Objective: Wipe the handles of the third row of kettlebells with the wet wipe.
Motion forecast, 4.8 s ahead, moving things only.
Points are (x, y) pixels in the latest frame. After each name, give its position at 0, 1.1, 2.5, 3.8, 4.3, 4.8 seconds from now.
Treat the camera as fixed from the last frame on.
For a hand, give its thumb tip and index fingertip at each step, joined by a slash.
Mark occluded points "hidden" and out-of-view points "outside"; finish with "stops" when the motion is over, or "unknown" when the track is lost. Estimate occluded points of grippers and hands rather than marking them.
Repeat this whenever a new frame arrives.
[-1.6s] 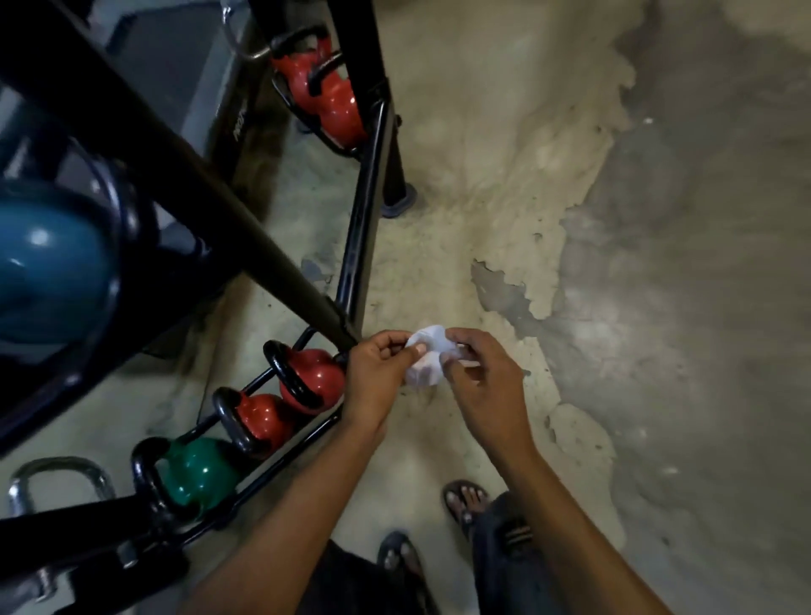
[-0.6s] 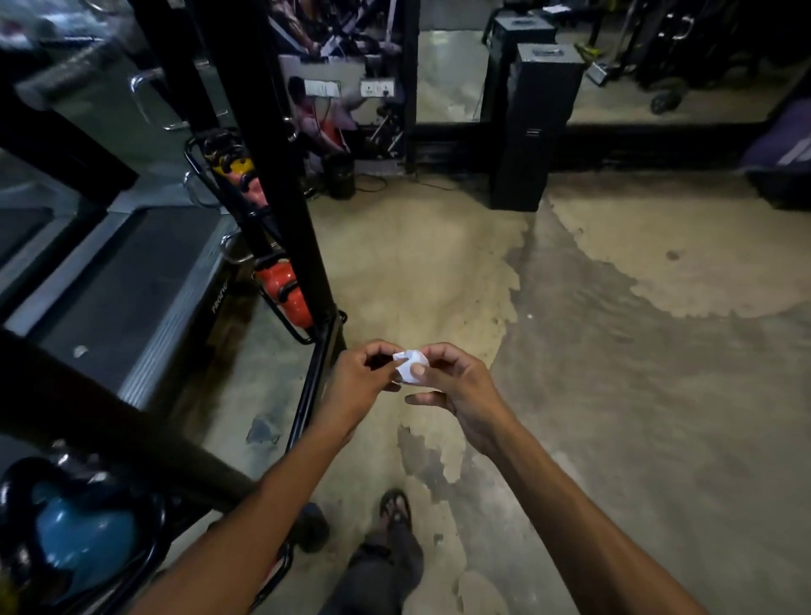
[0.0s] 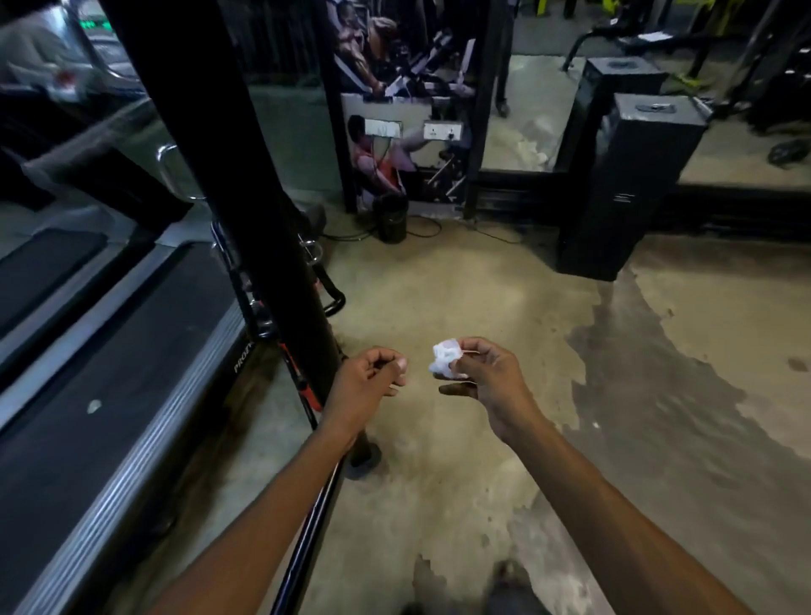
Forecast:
white wet wipe: (446, 358) (295, 225) (263, 285) (271, 273) (266, 279) (274, 280)
left hand: (399, 361)/(404, 365) (320, 258)/(289, 256) (309, 268)/(274, 262) (310, 262)/(291, 262) (312, 263)/(292, 260) (322, 256)/(309, 262)
right hand: (451, 361)/(449, 355) (299, 220)/(292, 223) (269, 279)/(265, 299) (274, 274)/(274, 270) (274, 279)/(269, 289) (270, 275)/(274, 280)

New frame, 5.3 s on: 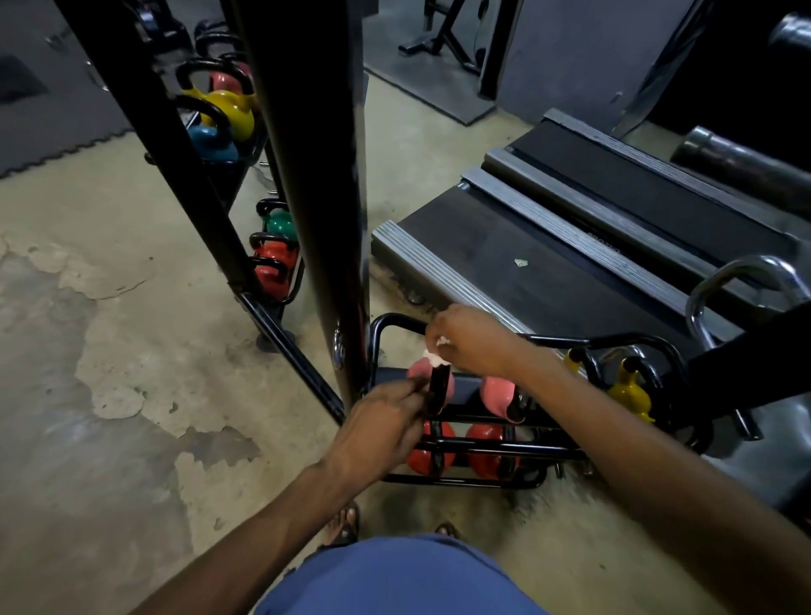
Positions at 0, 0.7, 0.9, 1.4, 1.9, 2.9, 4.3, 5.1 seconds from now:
white wet wipe: (436, 356) (435, 363) (435, 365) (434, 370) (440, 378) (450, 393) (453, 342) hidden
left hand: (421, 418)/(431, 398) (434, 388)/(451, 323) (435, 389)/(449, 322) (432, 335)/(447, 335) (445, 351)/(445, 342) (447, 354)/(447, 346) (444, 384)/(448, 325) (437, 437)/(446, 382)
right hand: (438, 345)/(430, 351) (447, 348)/(432, 349) (446, 365)/(431, 365) (445, 381)/(435, 365) (426, 408)/(420, 399) (450, 404)/(432, 383) (449, 344)/(442, 341) (429, 338)/(437, 344)

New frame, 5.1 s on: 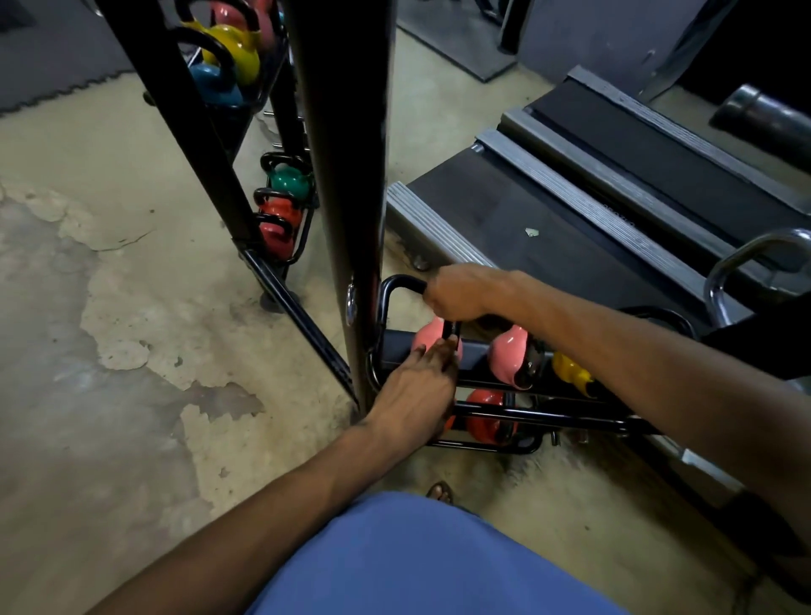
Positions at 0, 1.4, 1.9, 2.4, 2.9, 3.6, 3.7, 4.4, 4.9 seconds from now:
white wet wipe: hidden (456, 343) (467, 305) (436, 311) (440, 338) (451, 329) (453, 328) (464, 320) (451, 283)
left hand: (444, 400)/(456, 346) (441, 366)/(454, 298) (445, 362)/(462, 303) (448, 367)/(452, 327) (429, 411)/(450, 369) (400, 361)/(425, 347) (419, 351)/(436, 318) (439, 354)/(459, 314) (441, 351)/(465, 316)
right hand: (440, 302)/(447, 308) (463, 343)/(467, 330) (459, 306)/(455, 301) (444, 301)/(437, 315) (453, 348)/(440, 342) (439, 374)/(426, 362) (443, 382)/(432, 367) (461, 332)/(453, 322) (463, 288)/(451, 289)

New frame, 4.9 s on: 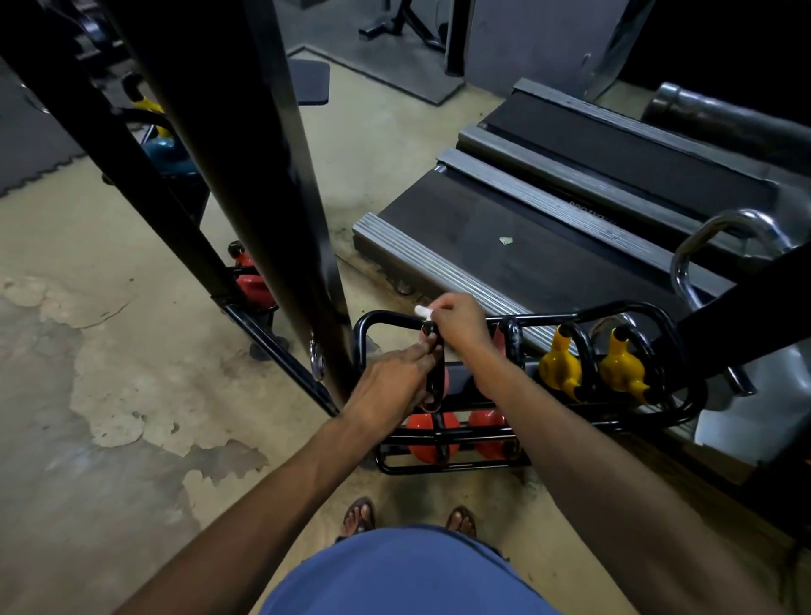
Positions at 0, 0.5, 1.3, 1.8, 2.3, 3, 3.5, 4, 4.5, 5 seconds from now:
white wet wipe: (423, 312) (421, 330) (418, 315) hidden hidden (433, 373) (441, 359) (439, 340) (427, 324) (412, 350)
left hand: (422, 384)/(440, 345) (426, 375)/(438, 338) (419, 380)/(433, 337) (432, 426)/(443, 374) (441, 461)/(442, 415) (421, 389)/(424, 338) (428, 380)/(432, 338) (429, 378)/(429, 343) (417, 377)/(424, 346) (425, 398)/(435, 378)
right hand: (436, 315)/(424, 318) (435, 323)/(416, 327) (425, 310)/(428, 321) (418, 335)/(421, 340) (413, 388)/(411, 384) (435, 360)/(434, 362) (444, 369)/(425, 363) (439, 352)/(430, 356) (432, 324)/(428, 324) (419, 341)/(413, 351)

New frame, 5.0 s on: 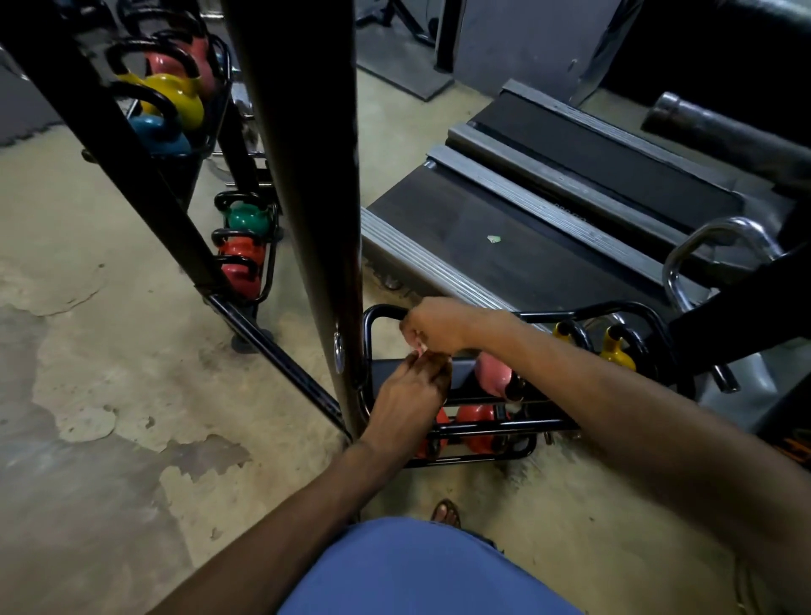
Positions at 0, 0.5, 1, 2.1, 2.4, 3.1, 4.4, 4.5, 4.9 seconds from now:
white wet wipe: (421, 345) (430, 360) (440, 376) (449, 322) (448, 368) (501, 317) (506, 313) (501, 318) (514, 354)
left hand: (436, 392)/(445, 373) (415, 344)/(433, 312) (423, 334)/(447, 324) unknown
right hand: (428, 336)/(421, 346) (424, 399)/(413, 384) (442, 392)/(444, 370) (448, 319)/(449, 323) (452, 367)/(447, 371) (515, 307)/(517, 316) (517, 313)/(512, 318) (511, 310)/(506, 318) (510, 337)/(518, 341)

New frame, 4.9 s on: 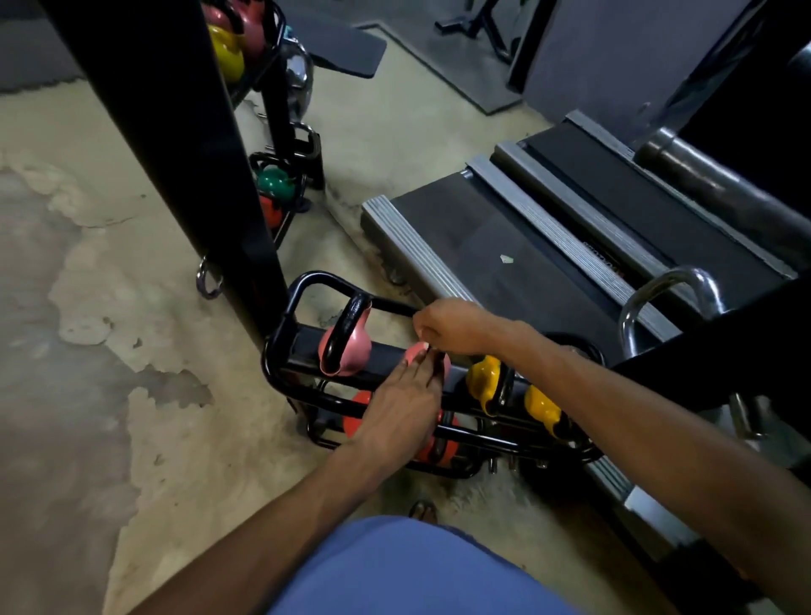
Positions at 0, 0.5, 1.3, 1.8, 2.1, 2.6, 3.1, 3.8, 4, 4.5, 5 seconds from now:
white wet wipe: (424, 347) (434, 346) (449, 345) (419, 364) (423, 373) (431, 389) (451, 347) (452, 303) (428, 308) (424, 326) (423, 375)
left hand: (426, 402)/(439, 351) (403, 316)/(419, 301) (431, 334)/(448, 314) (437, 335)/(451, 314) (444, 331)/(455, 316) (440, 333)/(451, 317) (436, 331)/(450, 317) (443, 348)/(448, 322) (425, 366)/(436, 353) (421, 393)/(441, 355) (423, 432)/(432, 407)
right hand: (424, 329)/(434, 337) (433, 393)/(411, 387) (446, 350)/(444, 347) (418, 399)/(410, 388) (405, 392)/(396, 383) (440, 386)/(439, 380) (444, 360)/(439, 344) (455, 318)/(451, 310) (444, 309)/(433, 310) (436, 313)/(426, 317) (438, 370)/(420, 373)

